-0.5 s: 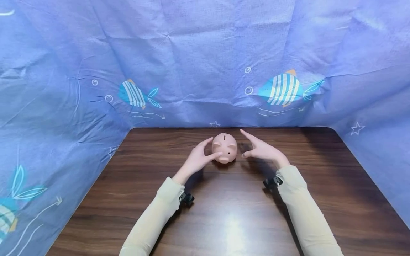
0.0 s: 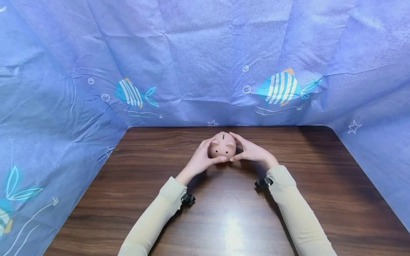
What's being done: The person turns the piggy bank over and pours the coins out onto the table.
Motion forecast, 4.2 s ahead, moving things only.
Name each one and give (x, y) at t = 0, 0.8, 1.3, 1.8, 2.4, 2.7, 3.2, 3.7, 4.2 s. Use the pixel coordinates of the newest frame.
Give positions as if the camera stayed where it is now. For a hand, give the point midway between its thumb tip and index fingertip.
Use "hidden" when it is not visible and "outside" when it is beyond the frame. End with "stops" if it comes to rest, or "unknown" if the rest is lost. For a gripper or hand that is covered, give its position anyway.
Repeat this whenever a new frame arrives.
pink piggy bank: (223, 146) (223, 147) (222, 147) (222, 139) (221, 135) stops
left hand: (220, 148) (216, 148) (215, 147) (215, 140) (213, 132) (212, 128) (210, 127) (209, 125) (211, 127)
right hand: (230, 146) (230, 148) (229, 147) (230, 139) (229, 135) (229, 133) (229, 129) stops

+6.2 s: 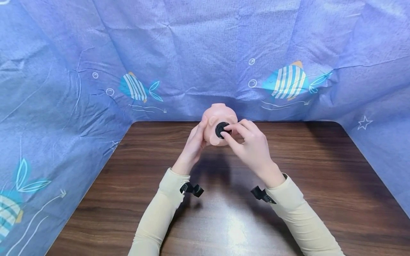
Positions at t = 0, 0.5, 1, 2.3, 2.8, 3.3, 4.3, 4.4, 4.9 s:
pink piggy bank: (219, 124) (221, 126) (222, 127) (224, 132) (224, 134) (224, 134) (222, 133) (223, 133) (219, 134)
black round plug: (223, 130) (224, 131) (225, 132) (226, 138) (226, 140) (225, 139) (245, 120) (258, 113) (312, 104)
left hand: (212, 120) (213, 122) (214, 122) (218, 126) (219, 128) (218, 127) (215, 127) (216, 127) (212, 127)
right hand: (225, 131) (226, 132) (226, 132) (228, 139) (228, 139) (227, 141) (247, 120) (260, 112) (316, 101)

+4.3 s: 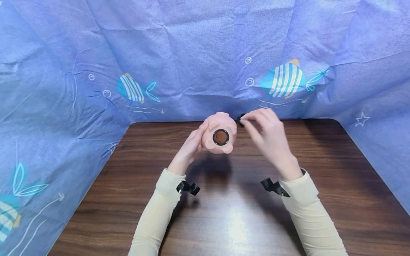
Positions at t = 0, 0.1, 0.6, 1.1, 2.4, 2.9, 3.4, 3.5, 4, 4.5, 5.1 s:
black round plug: (242, 119) (254, 112) (308, 102) (316, 117) (314, 145) stops
right hand: (244, 119) (256, 112) (312, 99) (323, 115) (320, 144) (319, 144) (318, 135) (315, 131) (291, 121) (267, 124) (243, 132)

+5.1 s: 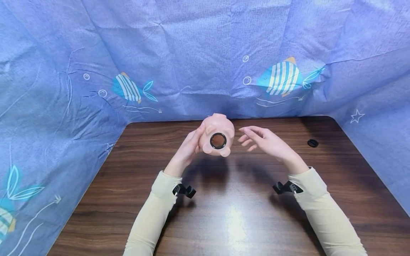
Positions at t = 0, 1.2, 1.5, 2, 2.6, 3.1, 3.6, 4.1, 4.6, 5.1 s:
pink piggy bank: (217, 135) (226, 128) (227, 130) (229, 133) (230, 133) (230, 133) (231, 137) (229, 135) (235, 130) (229, 132)
left hand: (209, 128) (213, 128) (216, 130) (220, 133) (223, 135) (223, 136) (223, 135) (221, 132) (226, 132) (222, 135)
right hand: (242, 130) (238, 126) (236, 132) (235, 136) (238, 136) (239, 137) (238, 138) (237, 134) (243, 132) (237, 136)

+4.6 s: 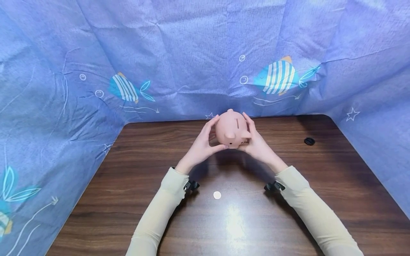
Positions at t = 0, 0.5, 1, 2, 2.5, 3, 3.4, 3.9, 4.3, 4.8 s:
pink piggy bank: (232, 129) (226, 131) (229, 131) (229, 142) (229, 131) (228, 128) (227, 138) (227, 142) (229, 126) (227, 140)
right hand: (240, 131) (235, 135) (234, 133) (236, 134) (237, 131) (237, 133) (234, 130) (233, 137) (236, 129) (234, 137)

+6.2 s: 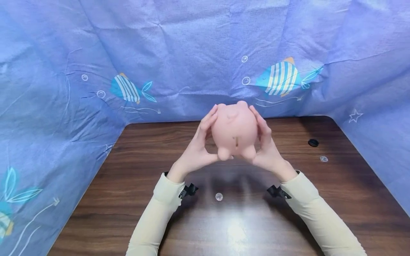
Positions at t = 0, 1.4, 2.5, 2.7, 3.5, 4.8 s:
left hand: (224, 138) (225, 145) (222, 130) (222, 145) (222, 130) (222, 128)
right hand: (244, 134) (249, 140) (241, 129) (249, 142) (236, 131) (238, 128)

